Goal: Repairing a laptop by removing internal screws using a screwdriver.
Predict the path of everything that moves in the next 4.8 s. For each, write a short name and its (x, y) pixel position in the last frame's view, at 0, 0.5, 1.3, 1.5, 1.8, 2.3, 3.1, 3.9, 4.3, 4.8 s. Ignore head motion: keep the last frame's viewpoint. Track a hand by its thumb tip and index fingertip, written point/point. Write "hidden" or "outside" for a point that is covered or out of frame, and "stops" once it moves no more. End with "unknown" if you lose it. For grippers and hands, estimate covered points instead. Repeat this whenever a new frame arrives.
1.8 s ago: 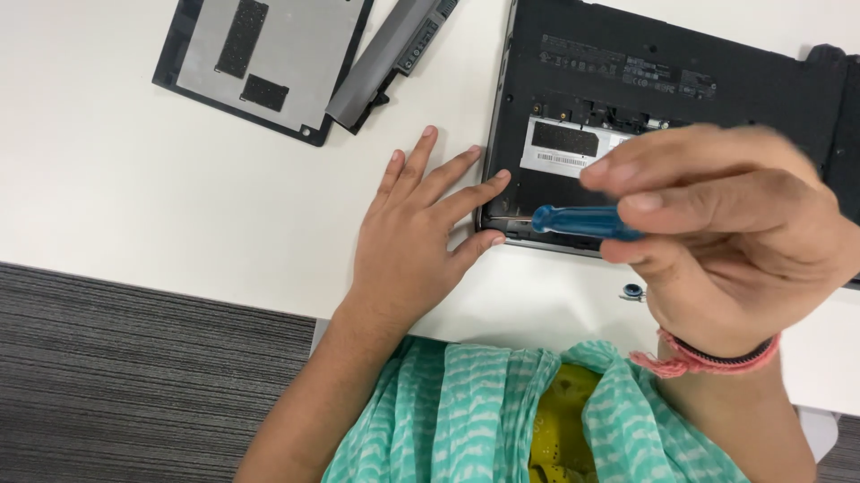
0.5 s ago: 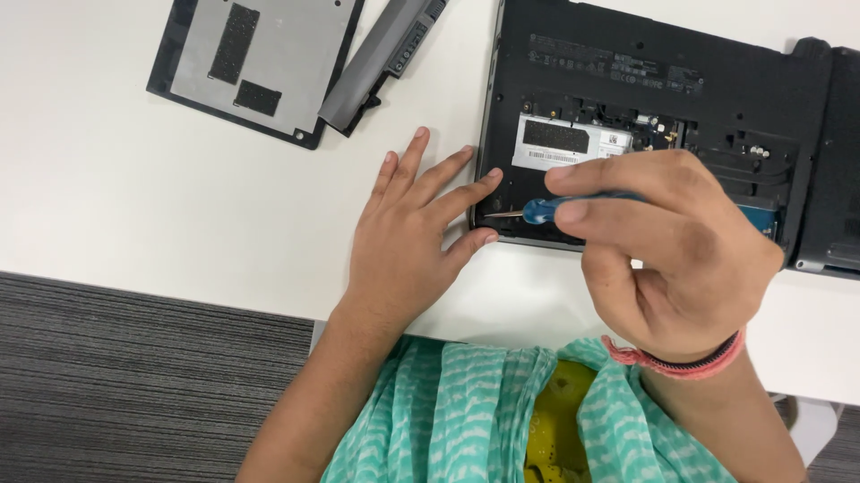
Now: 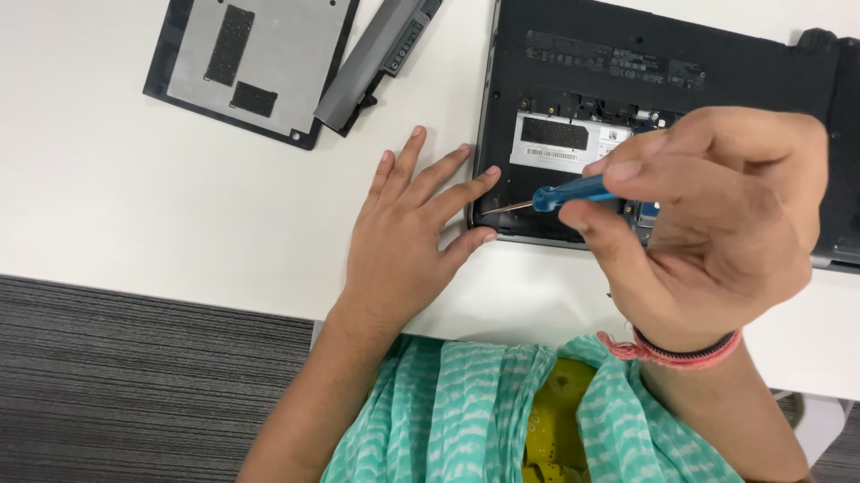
blue-handled screwdriver: (551, 199) (548, 204) (560, 209) (556, 216) (562, 212) (600, 187) (759, 125) (669, 177) (686, 213) (701, 210)
left hand: (498, 242)/(494, 175) (500, 248)/(496, 175) (498, 241)/(497, 168) (498, 238)/(496, 167) (498, 239)/(496, 167) (500, 239)/(499, 168) (491, 230)/(492, 185) (491, 214)/(487, 172) (486, 220)/(484, 193) (483, 203)/(472, 196)
right hand: (576, 198)/(634, 166) (597, 197)/(621, 189) (565, 234)/(614, 197) (554, 220)/(617, 217) (598, 210)/(619, 204) (587, 208)/(597, 197) (855, 110)/outside (735, 163)/(786, 153) (757, 185)/(786, 171) (773, 182)/(808, 163)

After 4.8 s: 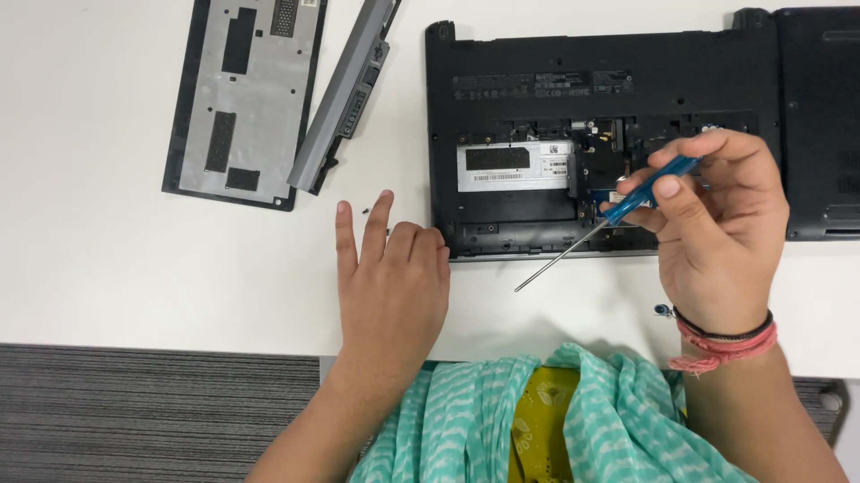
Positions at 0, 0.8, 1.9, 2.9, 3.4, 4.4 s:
blue-handled screwdriver: (615, 215) (791, 213) (661, 280) (662, 272) (685, 253) outside
left hand: (439, 247)/(429, 243) (682, 466)/(665, 422) (558, 321)/(562, 318) (574, 331)/(576, 323) unknown
right hand: (664, 178)/(684, 156) outside (719, 256)/(734, 232) (718, 240)/(728, 219) (752, 230)/(767, 205) outside

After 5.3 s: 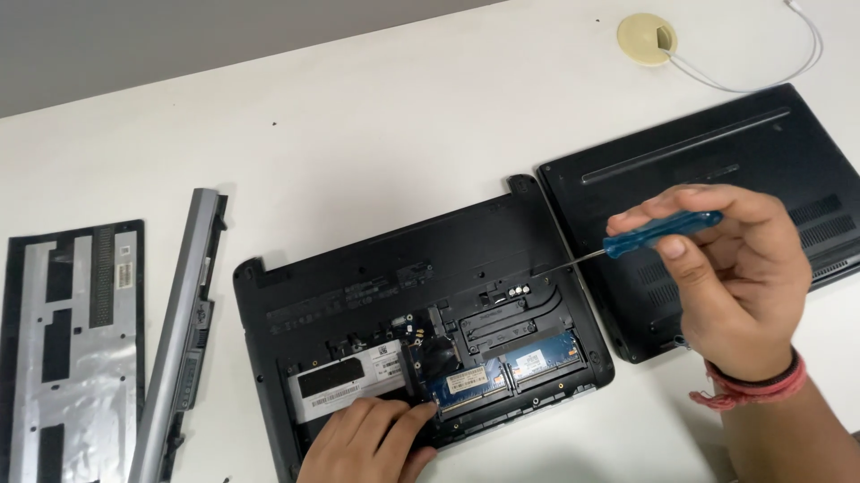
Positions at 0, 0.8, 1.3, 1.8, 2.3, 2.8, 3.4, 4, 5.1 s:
blue-handled screwdriver: (617, 246) (605, 258) (595, 285) (590, 291) (643, 312) (592, 305) (585, 309) (588, 309) (581, 310)
left hand: (435, 462)/(428, 407) (418, 386)/(415, 353) (418, 365)/(421, 343) (403, 354)/(404, 339) (405, 353)/(406, 340) (402, 352)/(405, 340) stops
right hand: (672, 234)/(682, 201) (669, 245)/(658, 232) (661, 281)/(654, 269) (656, 276)/(643, 272) (655, 315)/(648, 317) (649, 355)/(656, 342) (630, 350)/(618, 342) (617, 349)/(599, 341) (605, 339)/(599, 333)

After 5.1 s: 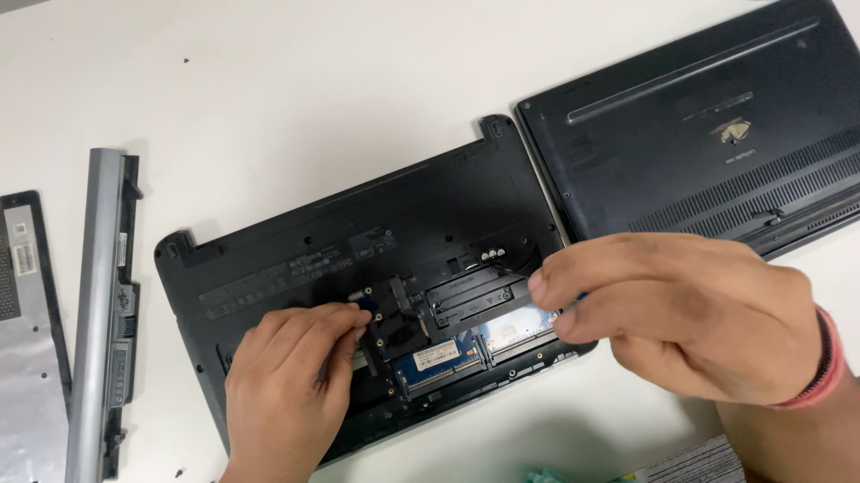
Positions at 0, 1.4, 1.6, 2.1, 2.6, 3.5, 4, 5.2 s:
blue-handled screwdriver: (554, 287) (570, 291) (556, 279) (548, 278) (556, 275) (610, 262) (583, 246) (651, 292)
left hand: (355, 330)/(356, 319) (355, 330)/(357, 319) (356, 331)/(356, 318) (354, 332)/(357, 320) (355, 332)/(357, 321) (363, 337)/(371, 315) (377, 327)/(377, 313) (475, 283)/(494, 254)
right hand: (583, 323)/(576, 317) (594, 315)/(592, 316) (588, 304)/(580, 295) (600, 291)/(592, 283) (600, 288)/(609, 266) (652, 278)/(615, 241) (659, 273)/(572, 243) (667, 322)/(648, 280)

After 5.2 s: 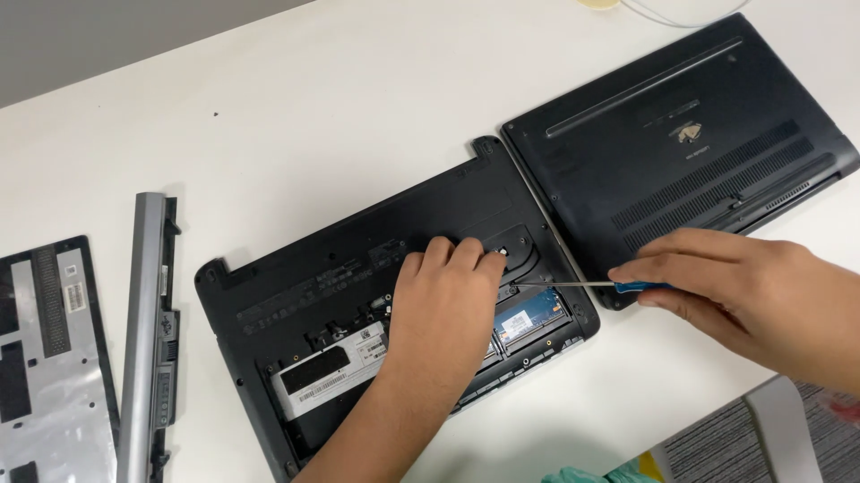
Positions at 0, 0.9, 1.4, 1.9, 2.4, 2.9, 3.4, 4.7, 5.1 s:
blue-handled screwdriver: (626, 284) (657, 301) (654, 303) (659, 301) (641, 293) (680, 273) (680, 271) (626, 278) (611, 265)
left hand: (473, 287)/(488, 261) (487, 265)/(486, 264) (486, 302)/(482, 280) (479, 292)/(489, 270) (490, 268)/(488, 277) (493, 270)/(496, 268) (509, 320)/(496, 296) (446, 373)/(412, 301) (405, 433)/(331, 351)
right hand: (643, 309)/(623, 275) (669, 328)/(652, 293) (667, 327)/(650, 294) (673, 315)/(659, 292) (662, 305)/(651, 285) (701, 287)/(691, 277) (698, 284)/(691, 279) (645, 294)/(642, 273) (627, 286)/(622, 263)

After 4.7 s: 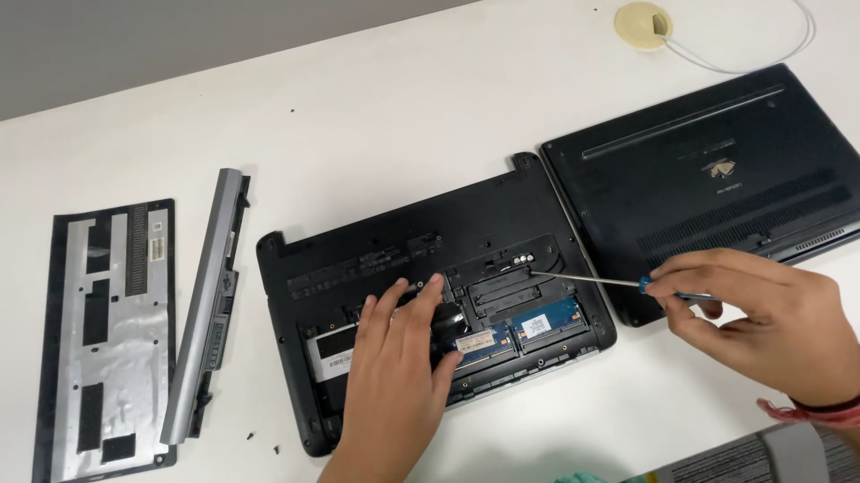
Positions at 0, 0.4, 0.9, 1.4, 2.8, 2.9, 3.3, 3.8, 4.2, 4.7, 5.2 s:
blue-handled screwdriver: (646, 284) (632, 270) (566, 256) (567, 244) (600, 235) (601, 233) (603, 229) (557, 247) hidden hidden hidden
left hand: (461, 360)/(435, 285) (418, 416)/(357, 329) (414, 418)/(329, 335) (409, 414)/(326, 339) (407, 413)/(331, 336) (406, 412)/(330, 335) (407, 411)/(329, 334) (408, 407)/(328, 332) stops
right hand: (665, 302)/(662, 280) (646, 292)/(642, 269) (609, 274)/(614, 257) (622, 247)/(630, 235) (631, 257)/(632, 227) (627, 260)/(629, 225) (633, 256)/(621, 220) (631, 255)/(587, 229) (578, 269)/(599, 253) (594, 250)/(599, 227) (585, 263)/(604, 242)

